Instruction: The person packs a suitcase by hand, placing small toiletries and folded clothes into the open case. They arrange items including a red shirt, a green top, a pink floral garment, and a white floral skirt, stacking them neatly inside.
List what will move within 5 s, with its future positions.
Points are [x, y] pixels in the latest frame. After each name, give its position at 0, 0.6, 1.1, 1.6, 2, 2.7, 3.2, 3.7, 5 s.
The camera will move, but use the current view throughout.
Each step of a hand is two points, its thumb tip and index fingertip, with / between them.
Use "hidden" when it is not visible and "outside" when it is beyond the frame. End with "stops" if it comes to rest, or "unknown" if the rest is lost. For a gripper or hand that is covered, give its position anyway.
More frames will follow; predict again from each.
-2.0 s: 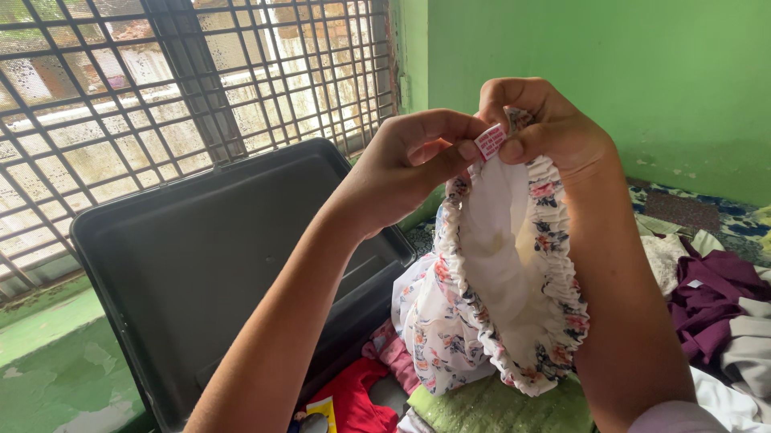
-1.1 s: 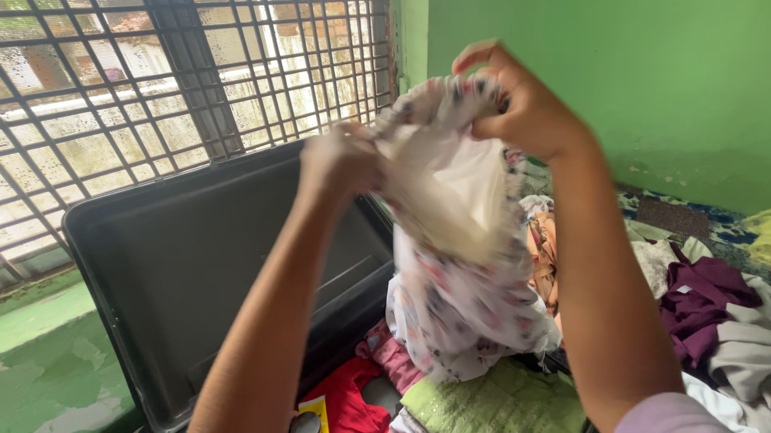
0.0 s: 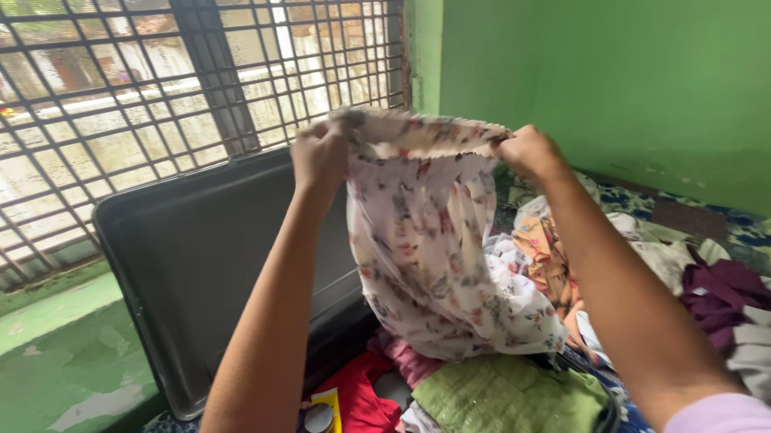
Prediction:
white floral skirt: [434, 241] [470, 213] [487, 198] [493, 57] [521, 33] [491, 168] [497, 97] [514, 132] [517, 300]
left hand: [344, 118]/[353, 132] [368, 113]/[355, 117] [391, 54]/[361, 64] outside outside [370, 8]/[357, 9] outside/[401, 1] [415, 102]/[409, 100] [469, 411]/[467, 391]
right hand: [492, 152]/[503, 156] [547, 59]/[536, 70] [556, 98]/[556, 66] outside outside outside/[625, 1] outside [667, 126]/[639, 127] [658, 423]/[595, 344]

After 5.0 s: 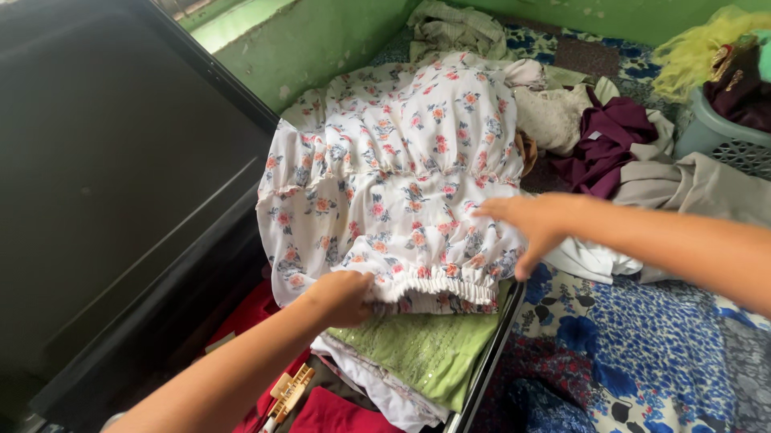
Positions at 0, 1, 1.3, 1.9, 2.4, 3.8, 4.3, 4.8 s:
white floral skirt: [398, 186] [411, 220] [412, 225] [443, 204] [454, 210] [426, 221] [441, 237] [432, 236]
left hand: [363, 309]/[360, 290] [334, 245]/[305, 247] [316, 215]/[302, 234] [471, 207]/[477, 182] [439, 263]/[437, 221] [400, 292]/[422, 266] [421, 285]/[437, 301] [402, 256]/[404, 264]
right hand: [524, 274]/[473, 214] [501, 205]/[508, 204] [516, 221]/[522, 231] [533, 237]/[539, 246] [538, 186]/[514, 207] [488, 274]/[454, 258] [485, 271]/[477, 288] [489, 244]/[485, 262]

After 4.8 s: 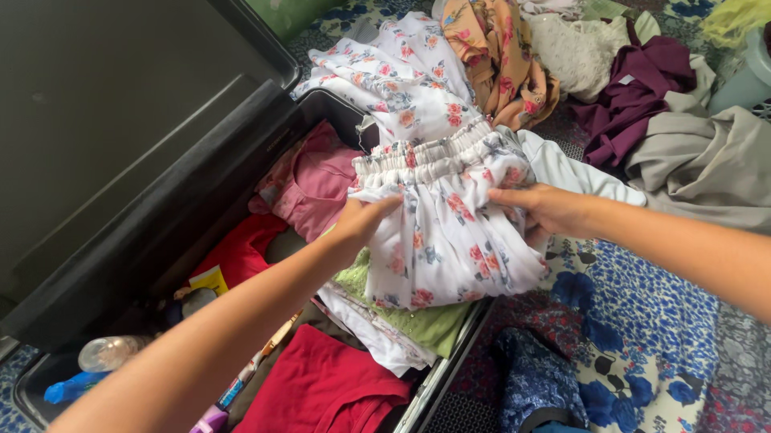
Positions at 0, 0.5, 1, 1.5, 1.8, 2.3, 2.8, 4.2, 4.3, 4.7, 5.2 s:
white floral skirt: [434, 180] [440, 181] [447, 179] [442, 176] [446, 185] [455, 196] [469, 216] [480, 233] [482, 247] [518, 240] [480, 202]
left hand: [400, 199]/[401, 209] [377, 177]/[358, 167] [390, 191]/[435, 148] [353, 200]/[411, 172] [379, 189]/[426, 167] [402, 213]/[426, 175] [410, 212]/[426, 237] [395, 227]/[438, 199] [400, 257]/[436, 218] [416, 234]/[424, 228] [376, 179]/[357, 197]
right hand: [496, 192]/[488, 212] [529, 178]/[532, 161] [525, 198]/[491, 163] [536, 195]/[493, 160] [526, 185]/[484, 158] [521, 202]/[504, 187] [528, 229]/[505, 244] [541, 239]/[522, 196] [541, 241]/[524, 212] [535, 225]/[520, 234] [544, 189]/[535, 199]

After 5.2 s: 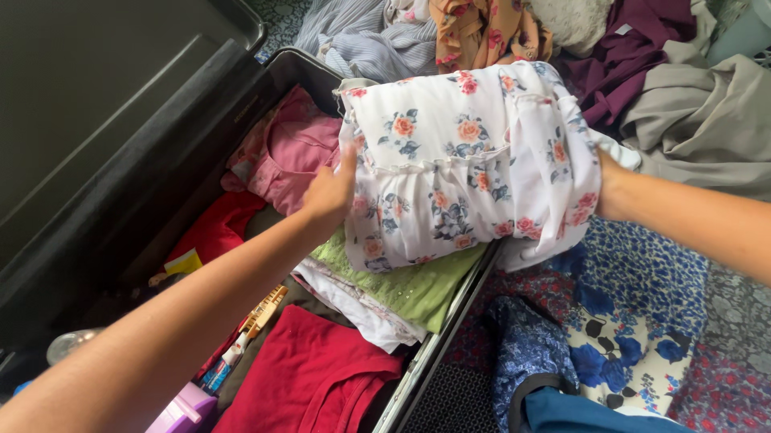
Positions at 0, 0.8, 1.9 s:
white floral skirt: [470, 168] [464, 162] [414, 205]
left hand: [357, 150]/[341, 170] [419, 133]/[442, 156] [372, 249]/[396, 251]
right hand: [537, 151]/[528, 162] [554, 108]/[507, 144] [469, 124]/[453, 160]

